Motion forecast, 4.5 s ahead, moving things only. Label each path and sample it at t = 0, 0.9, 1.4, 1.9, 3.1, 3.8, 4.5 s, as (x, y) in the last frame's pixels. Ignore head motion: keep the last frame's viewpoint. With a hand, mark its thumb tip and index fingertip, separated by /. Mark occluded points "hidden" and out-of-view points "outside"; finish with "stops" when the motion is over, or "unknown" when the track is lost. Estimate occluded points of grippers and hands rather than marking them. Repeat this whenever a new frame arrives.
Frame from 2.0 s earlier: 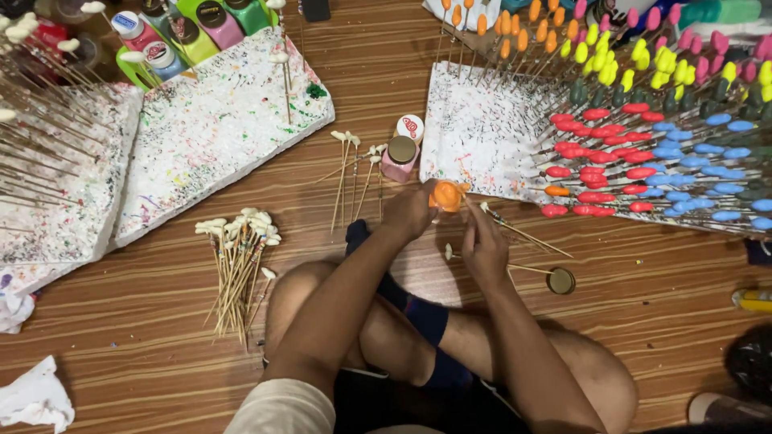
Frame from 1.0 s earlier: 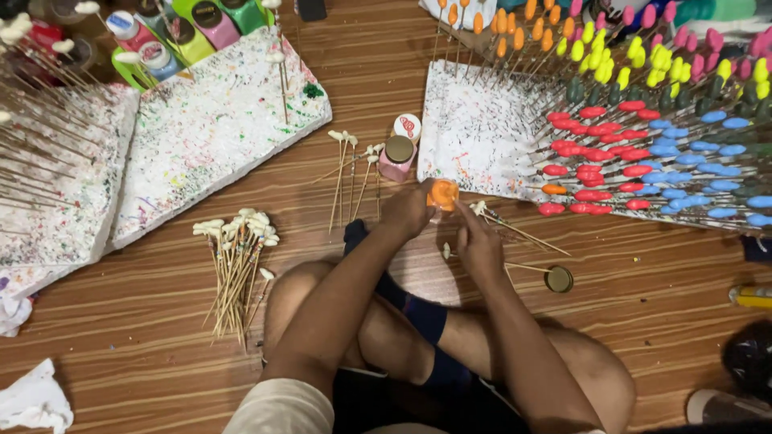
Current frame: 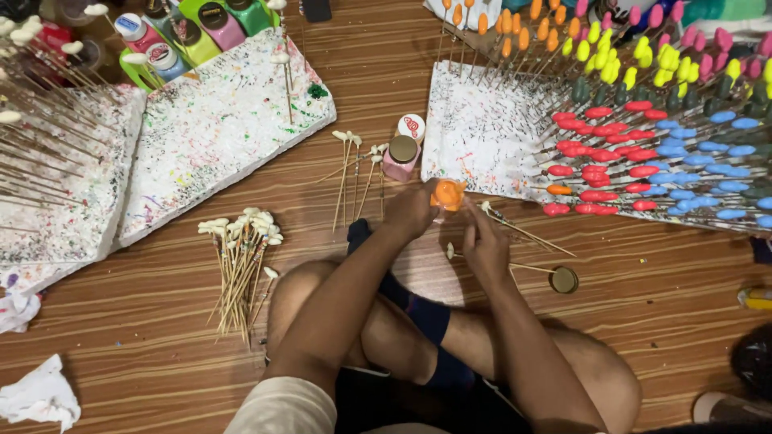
left hand: (436, 210)/(437, 181) (438, 210)/(438, 183) (436, 208)/(436, 179) (436, 209)/(436, 180) (453, 232)/(457, 223) (468, 218)/(474, 195) (466, 211)/(472, 201)
right hand: (473, 223)/(465, 204) (471, 224)/(465, 205) (469, 227)/(458, 204) (468, 228)/(458, 205) (484, 217)/(478, 197) (476, 217)/(472, 200) (474, 223)/(481, 200)

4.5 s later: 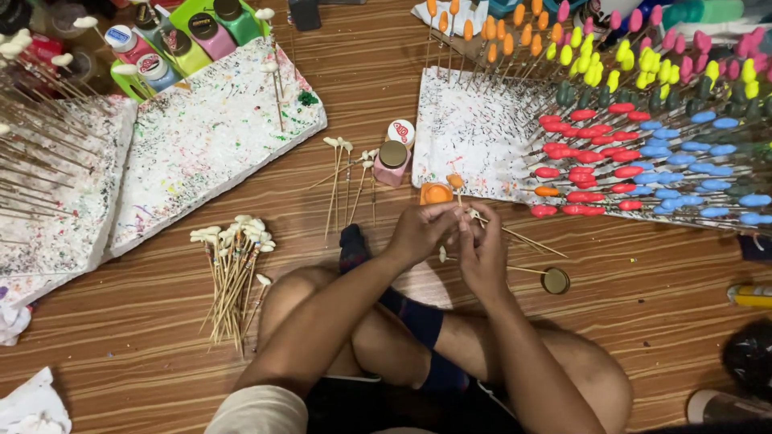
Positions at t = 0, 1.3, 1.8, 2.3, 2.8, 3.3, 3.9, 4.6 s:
skewer with orange-painted tip: (462, 212) (436, 218) stops
white-tipped skewer with yellow-green band: (521, 236) (524, 236) (528, 239) (524, 247) (522, 250) (515, 252) (509, 249) (515, 254)
left hand: (458, 214)/(464, 205) (436, 189)/(444, 186) stops
right hand: (466, 226)/(472, 203) (502, 229)/(500, 223) (498, 231)/(500, 229) (485, 238)/(496, 224) (482, 233)/(484, 219) (485, 229)/(492, 225) (489, 225)/(487, 230) (471, 222)/(485, 201)

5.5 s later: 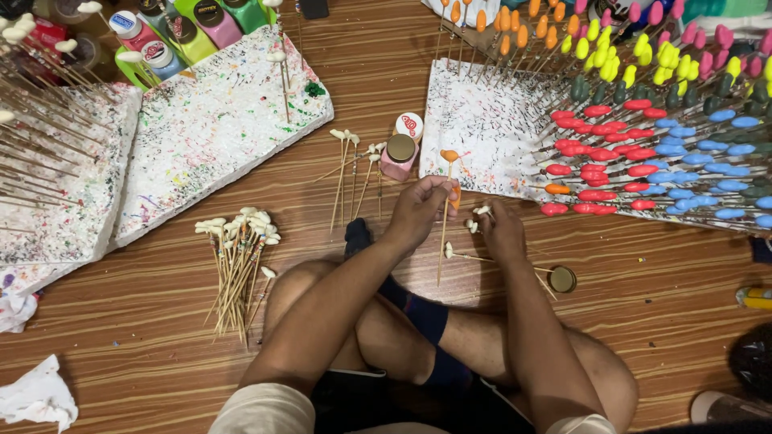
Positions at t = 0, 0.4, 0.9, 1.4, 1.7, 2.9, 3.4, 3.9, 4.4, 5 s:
skewer with orange-painted tip: (445, 215) (445, 214) (446, 215) (439, 209) (439, 210) (440, 211) (440, 210) (453, 186) (450, 184) (430, 168)
white-tipped skewer with yellow-green band: (520, 252) (502, 238) (515, 213) (531, 212) (511, 214) (495, 226) (537, 248) (553, 251) (550, 247) (513, 219)
left hand: (448, 186)/(455, 184) (448, 186)/(455, 184) (448, 186)/(457, 184) (438, 180)/(448, 178) (440, 180)/(449, 178) (442, 183)/(451, 181) (441, 183)/(450, 181) (448, 186)/(458, 177) (442, 181)/(455, 173) (428, 172)/(440, 163)
right hand: (482, 218)/(484, 207) (484, 221)/(487, 216) (508, 203)/(506, 185) (525, 197)/(514, 196) (504, 199)/(499, 200) (472, 206)/(471, 204) (505, 205)/(499, 196) (531, 214)/(517, 200) (507, 207)/(495, 197) (474, 204)/(467, 202)

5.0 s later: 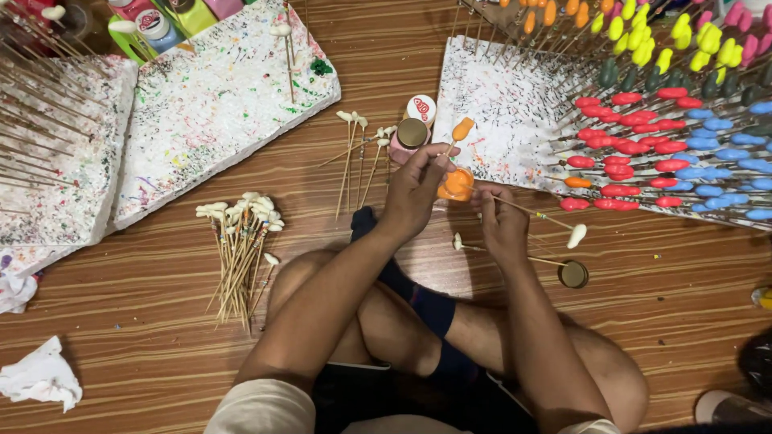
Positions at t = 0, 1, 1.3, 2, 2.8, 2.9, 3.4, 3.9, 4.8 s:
skewer with orange-painted tip: (445, 157) (482, 190) (490, 198) (492, 200) (456, 167) (456, 166) (463, 176) (486, 194) (490, 197)
white-tipped skewer with yellow-green band: (531, 211) (613, 224) (618, 227) (624, 231) (531, 213) (527, 212) (568, 217) (612, 225) (620, 234)
left hand: (443, 161)/(456, 152) (474, 190)/(490, 185) (477, 197)/(496, 192) (479, 199)/(493, 196) (448, 170)/(462, 166) (449, 170)/(461, 165) (454, 178)/(467, 172) (476, 197)/(491, 193) (480, 202)/(494, 198)
right hand: (489, 194)/(482, 191) (597, 207)/(578, 199) (593, 208)/(574, 204) (589, 206)/(573, 203) (484, 195)/(476, 193) (482, 195)/(473, 193) (510, 187)/(497, 183) (594, 209)/(573, 203) (586, 208)/(573, 205)

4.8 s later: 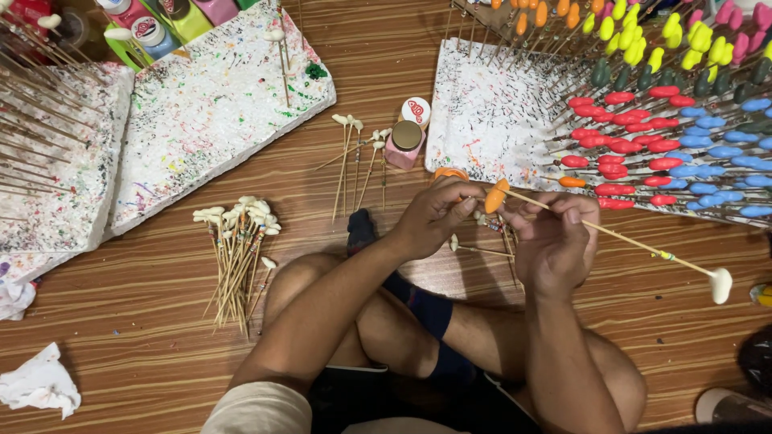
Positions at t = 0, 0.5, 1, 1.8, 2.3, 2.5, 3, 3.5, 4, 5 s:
skewer with orange-painted tip: (484, 199) (484, 199) (462, 181) (432, 193) (469, 189) (472, 193) (472, 194) (472, 195) (432, 168) (471, 195)
white-tipped skewer with yellow-green band: (613, 234) (612, 234) (598, 237) (522, 210) (583, 216) (583, 218) (584, 218) (582, 217) (530, 210) (580, 212)
left hand: (473, 204)/(488, 199) (471, 204)/(488, 200) (454, 183)/(469, 179) (432, 164)/(449, 162) (470, 196)/(486, 190) (470, 199)/(486, 194) (472, 199)/(488, 194) (472, 201)/(488, 196) (430, 165)/(444, 161) (468, 203)/(484, 195)
right hand: (578, 209)/(565, 206) (581, 209)/(567, 205) (553, 192)/(539, 190) (478, 196)/(471, 192) (574, 204)/(560, 195) (571, 205)/(558, 195) (568, 204)/(556, 195) (569, 203)/(555, 195) (483, 194)/(475, 191) (573, 204)/(559, 195)

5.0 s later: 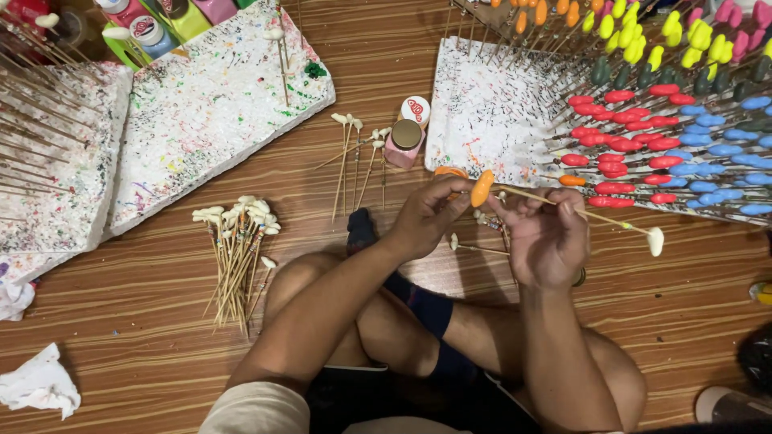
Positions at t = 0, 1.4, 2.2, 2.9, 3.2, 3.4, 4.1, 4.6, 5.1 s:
skewer with orange-painted tip: (470, 195) (473, 198) (456, 225) (455, 222) (430, 156) (421, 136) (441, 140) (447, 142) (455, 138)
white-tipped skewer with yellow-green band: (579, 212) (581, 212) (608, 238) (595, 237) (607, 218) (551, 160) (520, 151) (516, 153) (505, 151)
left hand: (467, 203)/(483, 195) (470, 203)/(484, 200) (459, 187)/(479, 190) (460, 190)/(478, 192) (431, 163)/(443, 156) (425, 154)/(436, 137) (439, 159)/(441, 141) (443, 159)/(443, 142) (446, 148)/(451, 134)
right hand: (572, 204)/(558, 195) (567, 201)/(554, 195) (575, 206)/(562, 193) (562, 203)/(552, 192) (534, 185)/(522, 189) (500, 162)/(502, 168) (497, 159)/(499, 167) (494, 160)/(497, 168) (491, 162)/(498, 158)

